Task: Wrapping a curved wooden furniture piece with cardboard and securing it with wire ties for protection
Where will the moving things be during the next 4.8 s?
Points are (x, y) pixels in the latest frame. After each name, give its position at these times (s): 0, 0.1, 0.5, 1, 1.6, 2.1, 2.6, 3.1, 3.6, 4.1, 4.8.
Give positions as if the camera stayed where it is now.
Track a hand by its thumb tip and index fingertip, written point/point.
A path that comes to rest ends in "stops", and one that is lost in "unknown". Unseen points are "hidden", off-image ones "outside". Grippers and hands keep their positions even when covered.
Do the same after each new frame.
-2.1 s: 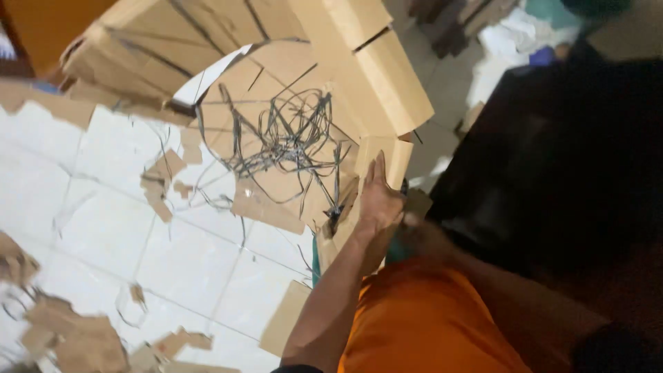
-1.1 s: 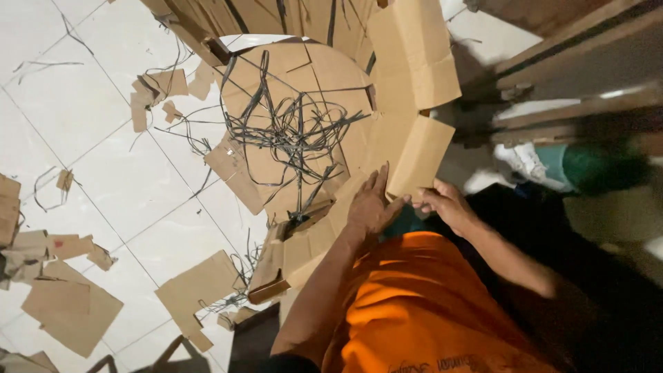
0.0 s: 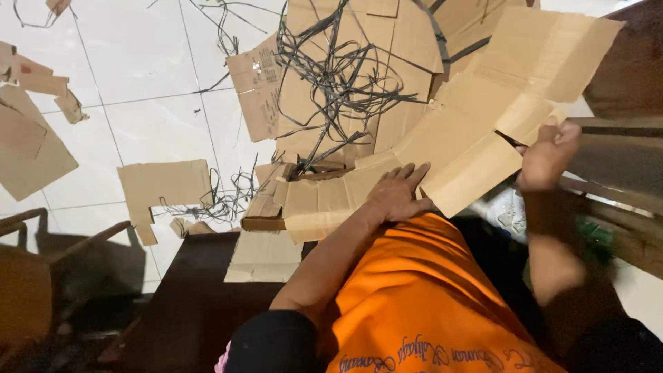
long cardboard sheet with slit flaps: (440, 150) (444, 150) (450, 140) (451, 137) (435, 134) (424, 140) (420, 145) (421, 144) (427, 142) (434, 143) (435, 140)
black plastic tie strand: hidden hidden hidden hidden hidden hidden (335, 149) (389, 95) (429, 157) (492, 142) (493, 83)
left hand: (433, 202)/(429, 164) (429, 199)/(430, 165) (461, 187)/(442, 149) (456, 188)/(441, 147) (453, 188)/(437, 153) (433, 176)/(430, 161) (440, 184)/(432, 177) (432, 176)/(428, 161) (441, 184)/(426, 168) (448, 189)/(432, 170) (448, 191)/(430, 169)
right hand: (553, 121)/(553, 127) (550, 127)/(557, 122) (545, 118)/(543, 118) (556, 74)/(571, 46) (445, 156)/(446, 148) (437, 150)/(445, 152) (346, 148)/(340, 140) (383, 91)/(383, 69) (462, 166)/(456, 147) (548, 138)/(560, 109) (532, 103)/(534, 96)

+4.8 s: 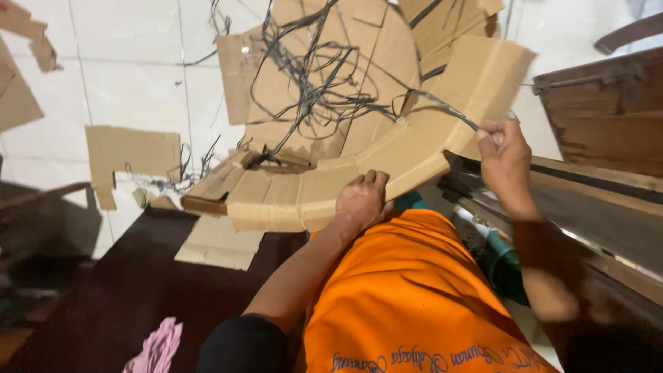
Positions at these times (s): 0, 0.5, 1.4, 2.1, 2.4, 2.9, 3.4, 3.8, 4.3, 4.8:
long cardboard sheet with slit flaps: (392, 155) (373, 161) (394, 171) (394, 168) (393, 169) (387, 164) (385, 171) (376, 180) (360, 170) (354, 159)
black plastic tie strand: (451, 110) (368, 164) (353, 168) (352, 166) (356, 174) (355, 173) (361, 196) (355, 199) (313, 210) (297, 201)
left hand: (395, 207)/(382, 182) (376, 209)/(369, 178) (333, 157)/(328, 152) (338, 176)/(340, 172) (348, 177)/(348, 170) (347, 143)/(348, 144) (366, 167)/(354, 163) (361, 153)/(346, 162) (353, 151)/(343, 156) (349, 154)/(344, 151)
right hand: (481, 136)/(485, 130) (399, 181)/(396, 170) (380, 192)/(376, 178) (379, 190)/(375, 177) (378, 190)/(374, 177) (377, 191)/(373, 178) (370, 216)/(379, 193) (360, 244)/(355, 235) (338, 252)/(330, 253) (338, 220)/(336, 216)

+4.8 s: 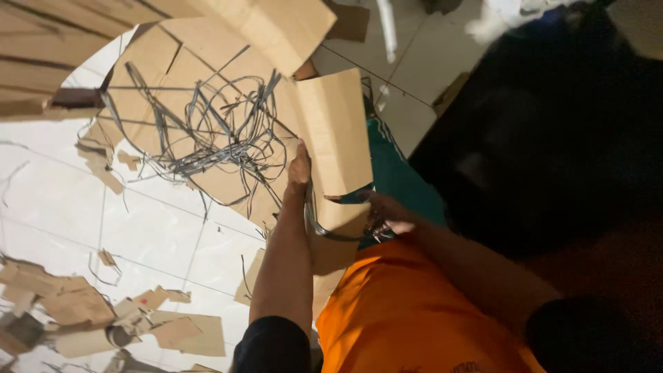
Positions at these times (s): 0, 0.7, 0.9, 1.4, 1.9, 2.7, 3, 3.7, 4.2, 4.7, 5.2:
long cardboard sheet with slit flaps: (316, 140) (313, 141) (313, 151) (300, 176) (302, 179) (302, 178) (302, 178) (302, 178) (301, 177) (303, 168) (303, 174)
black plastic tie strand: (323, 232) (329, 225) (343, 224) (329, 240) (329, 249) (337, 240) (341, 237) (346, 233) (349, 234) (358, 233) (366, 217)
left hand: (305, 147)/(304, 145) (313, 151)/(321, 154) (310, 198)/(311, 180) (327, 256)/(317, 226) (315, 257)/(315, 239) (327, 236)/(327, 233) (326, 236)/(325, 233) (332, 252)/(335, 232) (342, 235)/(335, 230) (343, 223)/(337, 220) (345, 233)/(333, 227)
right hand: (364, 202)/(360, 201) (361, 212)/(360, 199) (377, 228)/(383, 228) (382, 242)/(381, 245) (382, 245)/(385, 253) (355, 249)/(352, 254) (367, 254)/(369, 242) (376, 229)/(379, 247) (374, 244)/(371, 250) (372, 264)/(378, 262) (415, 194)/(415, 215)

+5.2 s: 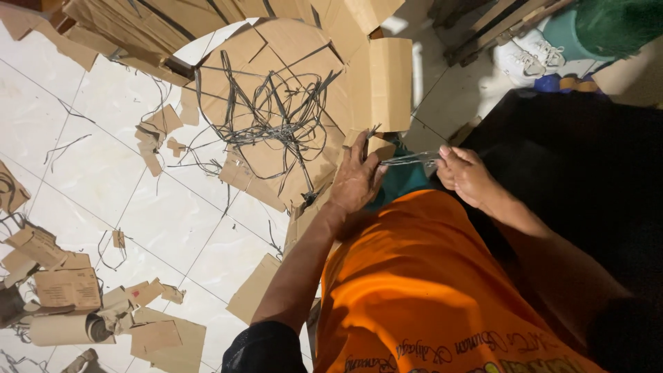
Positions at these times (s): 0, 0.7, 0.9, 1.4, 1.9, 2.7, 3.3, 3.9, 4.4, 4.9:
black plastic tie strand: (402, 160) (396, 160) (396, 163) (391, 162) (390, 170) (406, 166) (405, 163) (410, 164) (402, 165) (401, 158)
left hand: (386, 165)/(376, 162) (380, 152)/(373, 154) (379, 150)/(374, 154) (371, 151)/(369, 153) (386, 159)/(381, 164) (404, 165)/(398, 165) (404, 170)/(400, 168) (403, 170)/(396, 170) (404, 169)/(395, 170) (401, 173)/(398, 162)
right hand: (443, 147)/(441, 166) (432, 173)/(431, 172) (429, 178)/(437, 189) (429, 173)/(427, 185) (414, 181)/(413, 189) (420, 179)/(415, 181) (420, 170)/(420, 185) (428, 146)/(425, 157) (419, 153)/(416, 127) (406, 157)/(403, 150)

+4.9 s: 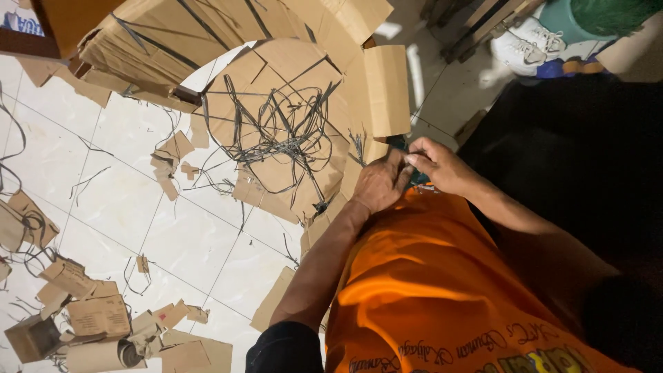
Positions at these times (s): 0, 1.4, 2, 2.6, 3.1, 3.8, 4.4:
black plastic tie strand: (406, 161) (406, 158) (393, 158) stops
left hand: (408, 176)/(404, 165) (400, 159)/(396, 160) (396, 145)/(394, 155) (398, 144)/(390, 156) (400, 147)/(388, 153) (397, 144)/(391, 146) (393, 144)/(394, 135)
right hand: (411, 159)/(408, 153) (410, 173)/(414, 174) (407, 168)/(402, 164) (401, 167)/(397, 161) (394, 169)/(398, 154) (396, 167)/(398, 165) (396, 170)/(393, 163)

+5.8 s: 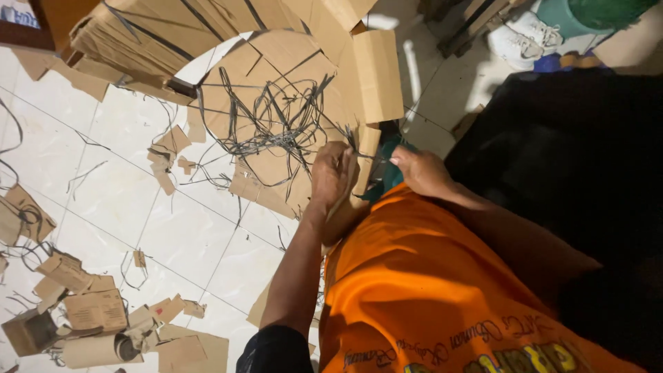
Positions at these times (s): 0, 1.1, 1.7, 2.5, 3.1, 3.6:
left hand: (353, 153)/(351, 155) (355, 144)/(361, 159) (372, 149)/(367, 157) (342, 155)/(343, 158) (365, 209)/(343, 187) (352, 203)/(337, 190)
right hand: (397, 163)/(396, 162) (399, 168)/(393, 169) (393, 157)/(385, 161) (411, 160)/(406, 162) (417, 101)/(408, 97) (304, 100)/(303, 104)

